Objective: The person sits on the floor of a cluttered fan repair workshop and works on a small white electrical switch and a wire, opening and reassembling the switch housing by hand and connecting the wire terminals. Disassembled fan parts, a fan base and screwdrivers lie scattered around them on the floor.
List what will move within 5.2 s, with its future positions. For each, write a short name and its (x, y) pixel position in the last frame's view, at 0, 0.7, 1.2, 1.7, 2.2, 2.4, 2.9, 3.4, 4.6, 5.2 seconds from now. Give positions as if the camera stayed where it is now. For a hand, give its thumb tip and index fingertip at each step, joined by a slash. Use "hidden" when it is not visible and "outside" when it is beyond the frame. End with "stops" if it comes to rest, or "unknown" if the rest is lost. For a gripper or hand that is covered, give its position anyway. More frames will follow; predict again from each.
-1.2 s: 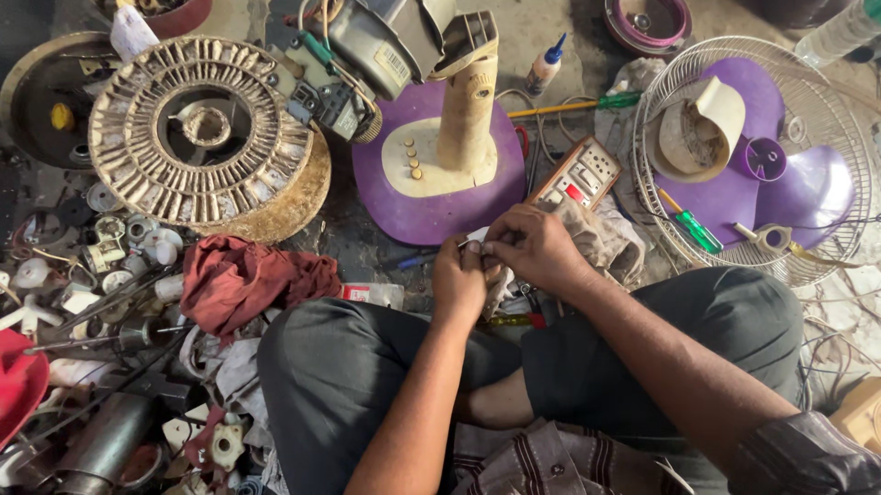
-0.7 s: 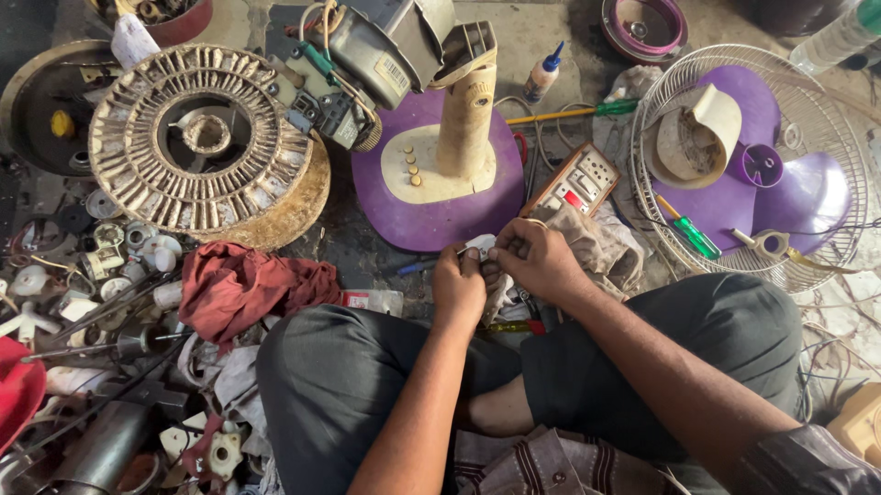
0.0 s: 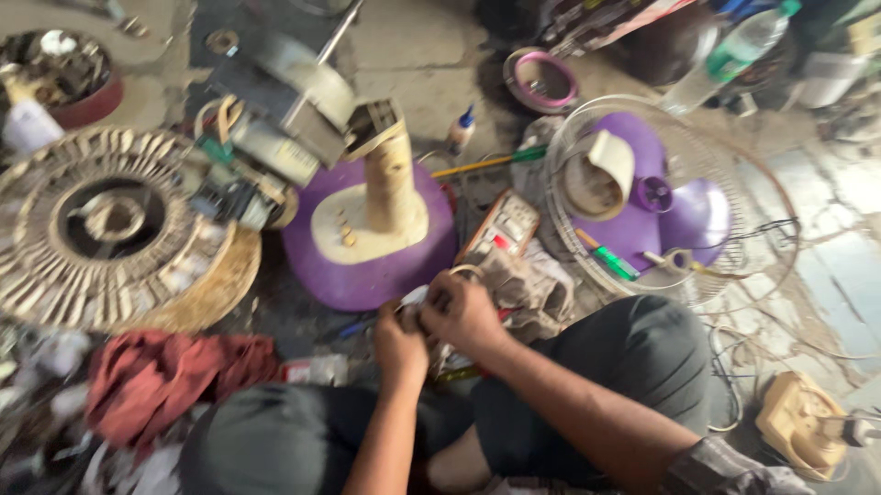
white electrical plug with cord: (414, 300) (414, 297) (414, 291) (418, 284) (425, 282) stops
small yellow-shaft screwdriver: (457, 374) (457, 374) (453, 352) (448, 328) (443, 304) (442, 303) (450, 303) stops
left hand: (408, 302)/(404, 294) (406, 293)/(415, 288) (406, 288)/(419, 283) (410, 281)/(421, 277) (417, 279)/(424, 275) (418, 280)/(424, 275) (423, 288)/(421, 279) stops
right hand: (418, 299)/(425, 294) (443, 357)/(441, 348) (448, 367)/(446, 364) (462, 369)/(460, 357) (463, 329)/(445, 301) (461, 327)/(444, 302) (455, 312)/(457, 301) (456, 314)/(458, 300) (457, 310)/(458, 312) (463, 308)/(462, 316)

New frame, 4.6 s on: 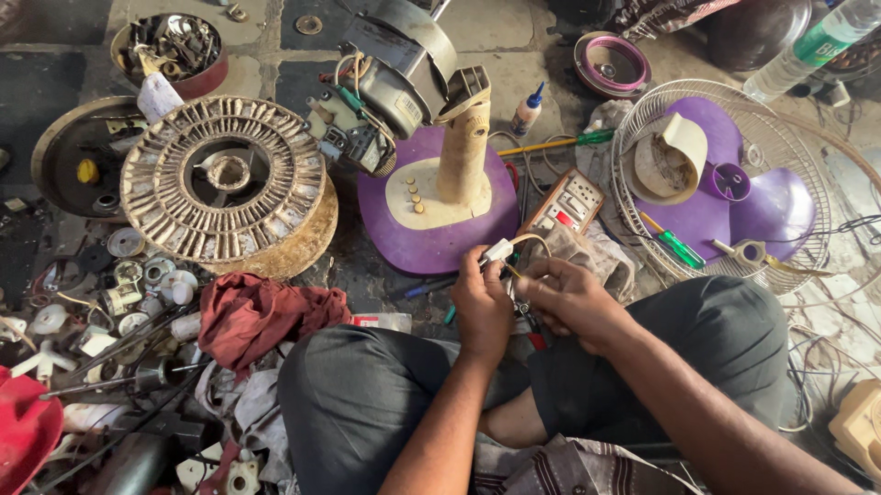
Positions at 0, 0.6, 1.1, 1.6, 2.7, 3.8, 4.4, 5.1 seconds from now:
white electrical plug with cord: (497, 252) (498, 253) (500, 253) (501, 254) (491, 241) (474, 246) (485, 244) (564, 222)
small yellow-shaft screwdriver: (516, 272) (518, 275) (522, 276) (521, 277) (513, 252) (501, 260) hidden hidden
left hand: (492, 260)/(489, 247) (492, 260)/(491, 248) (494, 262)/(492, 248) (494, 266)/(491, 251) (497, 252)/(490, 237) (480, 254)/(478, 233) (499, 248)/(496, 238) (566, 328)/(571, 315)
right hand: (522, 279)/(520, 282) (527, 278)/(524, 286) (537, 279)/(533, 290) (534, 281)/(530, 290) (496, 250)/(487, 260) (519, 287)/(502, 259) (519, 271)/(522, 253) (563, 223)/(573, 211)

